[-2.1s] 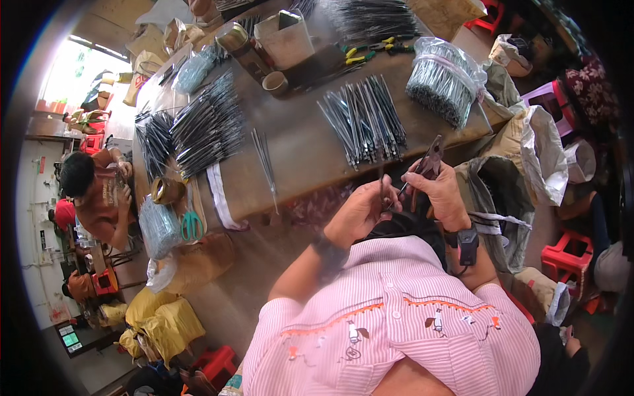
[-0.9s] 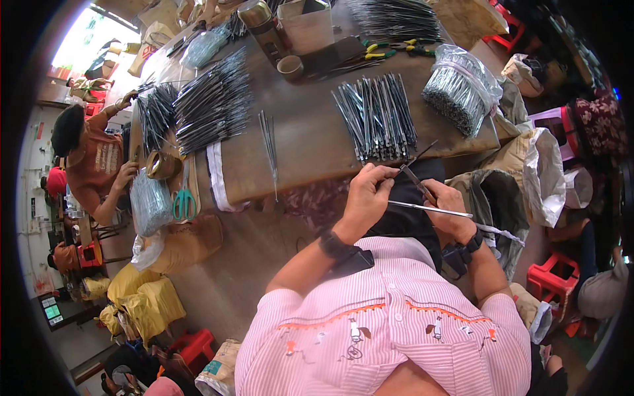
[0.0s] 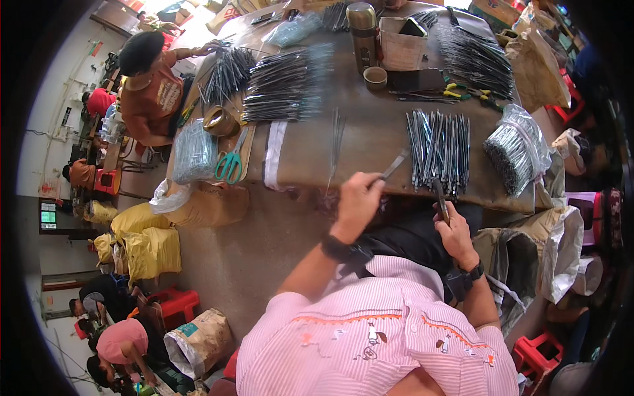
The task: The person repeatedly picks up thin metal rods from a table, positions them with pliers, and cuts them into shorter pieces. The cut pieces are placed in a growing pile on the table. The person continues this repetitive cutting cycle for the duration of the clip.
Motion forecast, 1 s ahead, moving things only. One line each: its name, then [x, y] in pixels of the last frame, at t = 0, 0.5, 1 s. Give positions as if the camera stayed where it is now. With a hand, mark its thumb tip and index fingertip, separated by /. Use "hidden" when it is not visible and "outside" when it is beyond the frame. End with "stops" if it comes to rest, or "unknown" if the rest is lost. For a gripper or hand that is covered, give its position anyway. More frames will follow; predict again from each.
brown-handled pliers: [442, 203] [480, 216] [496, 226]
hinged metal rod: [390, 168] [341, 138] hidden
left hand: [379, 182]/[378, 174] [361, 166]/[352, 159] [399, 164]/[392, 165]
right hand: [441, 219]/[439, 209] [471, 230]/[468, 220] [488, 234]/[487, 227]

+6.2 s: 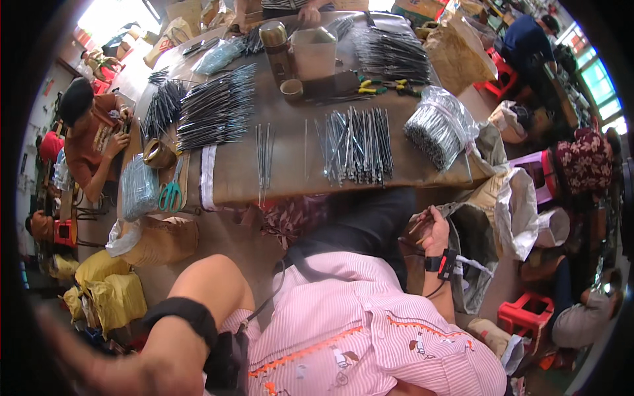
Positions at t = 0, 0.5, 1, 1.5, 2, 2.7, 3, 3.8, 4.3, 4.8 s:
brown-handled pliers: [418, 224] [416, 228] [446, 192] [443, 202] [433, 199] [412, 193] [411, 188] [402, 189] [401, 204] [391, 210]
hinged metal rod: [306, 148] [307, 149] [308, 149] [300, 153] [331, 172] [357, 181] [351, 183] [366, 201] [374, 220] [388, 232]
thin metal wire: hidden hidden hidden [451, 183] [433, 178] [384, 197] [383, 194] [378, 204] [386, 185] [390, 182]
right hand: [433, 206]/[430, 210] [428, 212]/[428, 215] [438, 178]/[439, 180] [454, 182]/[449, 182] [425, 191]/[424, 188] [390, 194]/[393, 192] [393, 188]/[397, 181] [385, 193]/[387, 190] [410, 195]/[397, 198] [391, 230]/[384, 203]

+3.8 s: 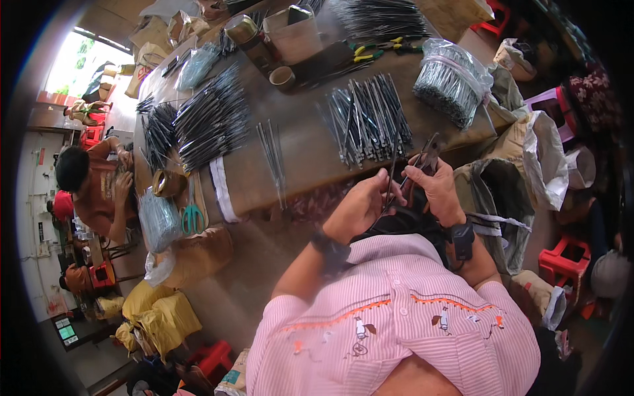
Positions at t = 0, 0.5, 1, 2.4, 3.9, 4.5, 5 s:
brown-handled pliers: [426, 161] [427, 176] [418, 184] [414, 166] [478, 165] [473, 156] [449, 162]
hinged metal rod: [390, 180] [403, 198] [419, 209] [274, 149] hidden hidden hidden
thin metal wire: [403, 183] [408, 161] [412, 156] hidden hidden hidden hidden
hinged metal rod: hidden hidden hidden hidden [317, 149] [358, 152] [382, 163]
thin metal wire: hidden hidden hidden hidden [474, 137] [470, 134] [414, 173]
left hand: [390, 179]/[395, 185] [391, 182]/[392, 173] [388, 178]/[392, 168] [279, 170]/[270, 170] [316, 179]/[314, 173] [359, 188]/[362, 178] [393, 192]/[391, 185]
right hand: [409, 169]/[410, 164] [436, 165]/[422, 171] [422, 206]/[410, 178] [416, 189]/[406, 179] [474, 154]/[472, 151] [470, 140]/[466, 139] [427, 163]/[429, 162]

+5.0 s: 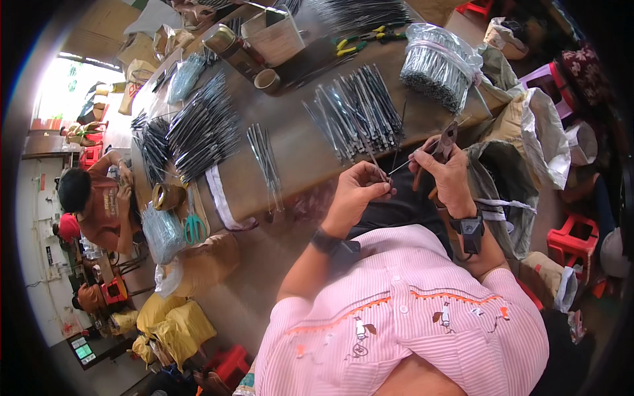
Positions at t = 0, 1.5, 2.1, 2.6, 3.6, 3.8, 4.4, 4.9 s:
brown-handled pliers: [442, 148] [427, 149] [411, 172] [408, 173] [405, 159] [404, 158] [469, 147] [477, 119]
hinged metal rod: [372, 156] [377, 180] [413, 188] [415, 189] [263, 150] hidden hidden hidden
thin metal wire: [406, 163] [399, 152] [397, 147] [398, 147] hidden hidden hidden hidden
hinged metal rod: hidden hidden hidden hidden hidden hidden [314, 129] [325, 144]
left hand: [386, 185]/[385, 178] [386, 174]/[384, 171] [376, 171]/[381, 160] [375, 172]/[380, 161] [283, 168]/[274, 166] [316, 155]/[301, 153] [317, 154]/[318, 149] [326, 166]/[328, 161]
right hand: [419, 152]/[421, 150] [412, 153]/[406, 156] [418, 199]/[404, 175] [419, 189]/[409, 172] [410, 178]/[403, 168] [411, 181]/[401, 173] [469, 157]/[460, 151] [463, 113]/[467, 113]

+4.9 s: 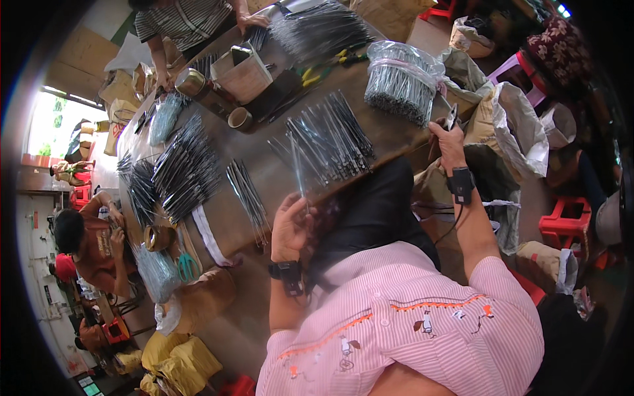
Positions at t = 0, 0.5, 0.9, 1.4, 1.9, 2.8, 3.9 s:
brown-handled pliers: [446, 127] [453, 134] [450, 128] [456, 130] [444, 148] [385, 172] [381, 170]
hinged metal rod: [299, 176] [296, 179] [311, 179] [313, 180] [322, 181] [330, 185] [346, 207]
thin metal wire: hidden [436, 116] [433, 113] [437, 116] [433, 131] [369, 178] [366, 191]
left hand: [302, 198]/[303, 192] [301, 210]/[301, 205] [314, 208]/[315, 203] [316, 214]/[317, 208] [326, 217]/[328, 210] [349, 209]/[347, 202] [348, 197]/[354, 202]
right hand: [431, 124]/[435, 123] [438, 128]/[440, 126] [435, 123]/[437, 120] [443, 123]/[444, 122] [435, 136]/[431, 136] [365, 182]/[366, 172] [364, 184]/[365, 177]

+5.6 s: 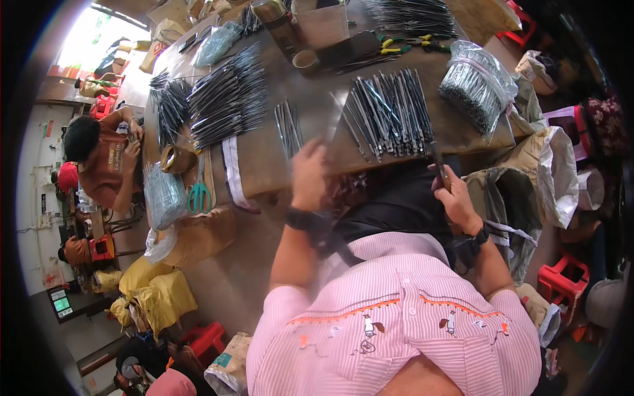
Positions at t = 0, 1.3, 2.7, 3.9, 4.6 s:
brown-handled pliers: [441, 168] [498, 153] [463, 163] [452, 163] [448, 163]
hinged metal rod: hidden [352, 122] [404, 157] [409, 172] [402, 179]
thin metal wire: hidden hidden [435, 170] [429, 173] [428, 157]
left hand: [324, 146]/[326, 137] [349, 146]/[355, 135] [413, 185]/[410, 177] [412, 203]/[419, 188] [410, 178]/[405, 175]
right hand: [439, 190]/[433, 169] [489, 144]/[490, 144] [439, 167]/[442, 163] [436, 167]/[434, 158] [435, 163]/[429, 165]

